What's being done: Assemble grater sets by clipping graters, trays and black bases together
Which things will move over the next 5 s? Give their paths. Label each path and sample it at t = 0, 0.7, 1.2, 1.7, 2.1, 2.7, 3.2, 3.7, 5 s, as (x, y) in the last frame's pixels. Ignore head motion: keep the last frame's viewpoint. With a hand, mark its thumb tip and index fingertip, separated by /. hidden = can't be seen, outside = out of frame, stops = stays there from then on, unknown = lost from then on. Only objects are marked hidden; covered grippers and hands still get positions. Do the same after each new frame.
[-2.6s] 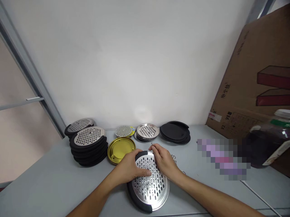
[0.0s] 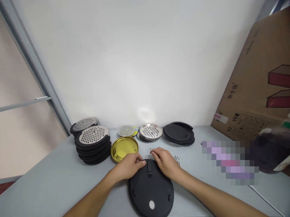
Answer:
small metal hook clip: (151, 151) (150, 153) (148, 156) (148, 157) (149, 155) (147, 155) (147, 159) stops
left hand: (146, 162)/(143, 165) (144, 160)/(144, 161) (149, 153)/(150, 159) (148, 155)/(148, 157) (145, 154)/(145, 158) (145, 153)/(146, 156) (143, 159)/(146, 162) (143, 159)/(145, 163) (142, 160)/(145, 166)
right hand: (152, 152)/(150, 156) (152, 154)/(150, 158) (148, 157)/(148, 159) (149, 157)/(150, 156) (153, 157)/(146, 157) (152, 155)/(149, 157) (153, 161)/(150, 163) (153, 161)/(149, 165) (154, 164)/(150, 167)

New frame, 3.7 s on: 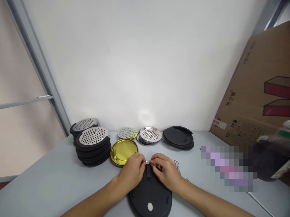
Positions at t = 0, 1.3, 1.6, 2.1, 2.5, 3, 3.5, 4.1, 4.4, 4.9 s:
small metal hook clip: (148, 162) (148, 164) (148, 163) (149, 164) (149, 164) (150, 165) (150, 165) (150, 165) (148, 162) (149, 154)
right hand: (154, 164)/(150, 168) (155, 167)/(151, 170) (154, 167)/(151, 171) (155, 167)/(152, 171) (155, 167)/(153, 172) (155, 167)/(154, 172) (156, 168)/(155, 171) (156, 168)/(154, 170) (154, 165)/(151, 165) (155, 157)/(149, 154)

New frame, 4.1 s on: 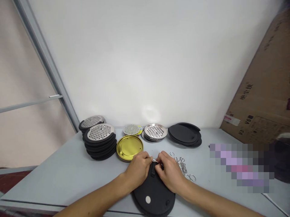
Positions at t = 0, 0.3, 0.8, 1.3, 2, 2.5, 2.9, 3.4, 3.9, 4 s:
small metal hook clip: (155, 160) (153, 158) (154, 150) (150, 154) (150, 156) stops
left hand: (150, 160)/(153, 165) (148, 158)/(151, 160) (146, 161)/(148, 157) (148, 152)/(149, 154) (146, 155)/(148, 158) (145, 156)/(148, 159) (145, 156)/(148, 159) (145, 156)/(147, 160) (147, 156)/(152, 159) (147, 155)/(151, 159)
right hand: (160, 164)/(159, 165) (159, 160)/(155, 160) (160, 153)/(154, 149) (155, 155)/(150, 153) (155, 157)/(151, 157) (156, 159)/(150, 160) stops

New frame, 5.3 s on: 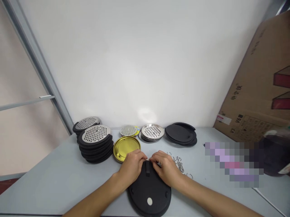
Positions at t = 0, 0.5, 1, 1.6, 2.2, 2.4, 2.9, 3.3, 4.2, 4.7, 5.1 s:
left hand: (143, 158)/(148, 162) (143, 159)/(149, 163) (143, 159)/(148, 162) (146, 160)/(151, 162) (145, 159)/(150, 160) (146, 158)/(150, 157) (147, 158)/(150, 155) (146, 154)/(147, 156) (144, 157)/(144, 163) stops
right hand: (155, 161)/(150, 165) (155, 163)/(152, 167) (155, 163)/(152, 167) (155, 164)/(154, 167) (156, 163)/(152, 163) (153, 162)/(149, 161) (155, 160)/(149, 160) (153, 158)/(149, 158) (151, 161)/(149, 164) (152, 160)/(148, 162) (152, 161)/(147, 162)

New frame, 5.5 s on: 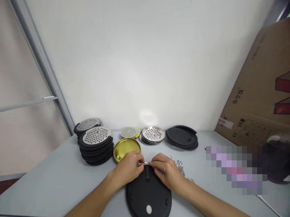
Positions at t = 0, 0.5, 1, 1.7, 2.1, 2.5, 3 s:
steel grater in black base: (149, 193) (149, 194) (149, 195) (148, 195) (149, 195) (148, 193) (154, 199)
small metal hook clip: (146, 163) (148, 164) (148, 164) (149, 165) (151, 164) (151, 161) (154, 160)
left hand: (142, 162)/(145, 166) (142, 163)/(148, 166) (142, 164)/(147, 168) (143, 164)/(147, 170) (145, 164)/(150, 168) (145, 161)/(151, 161) (156, 164)/(157, 167)
right hand: (154, 165)/(147, 167) (155, 167)/(149, 169) (155, 168)/(150, 171) (156, 169)/(154, 173) (160, 168)/(157, 169) (159, 165)/(154, 163) (156, 155)/(152, 152)

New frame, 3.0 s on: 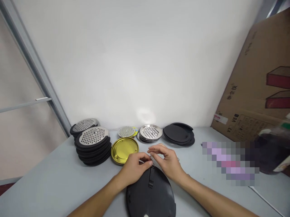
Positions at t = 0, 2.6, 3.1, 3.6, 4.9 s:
steel grater in black base: (151, 197) (143, 181) (148, 184) (149, 184) (150, 161)
small metal hook clip: (151, 158) hidden hidden (142, 147) hidden
right hand: (153, 153)/(149, 151) (156, 172)/(154, 177) (157, 172)/(157, 173) (157, 171)/(156, 173) (159, 151)/(161, 156)

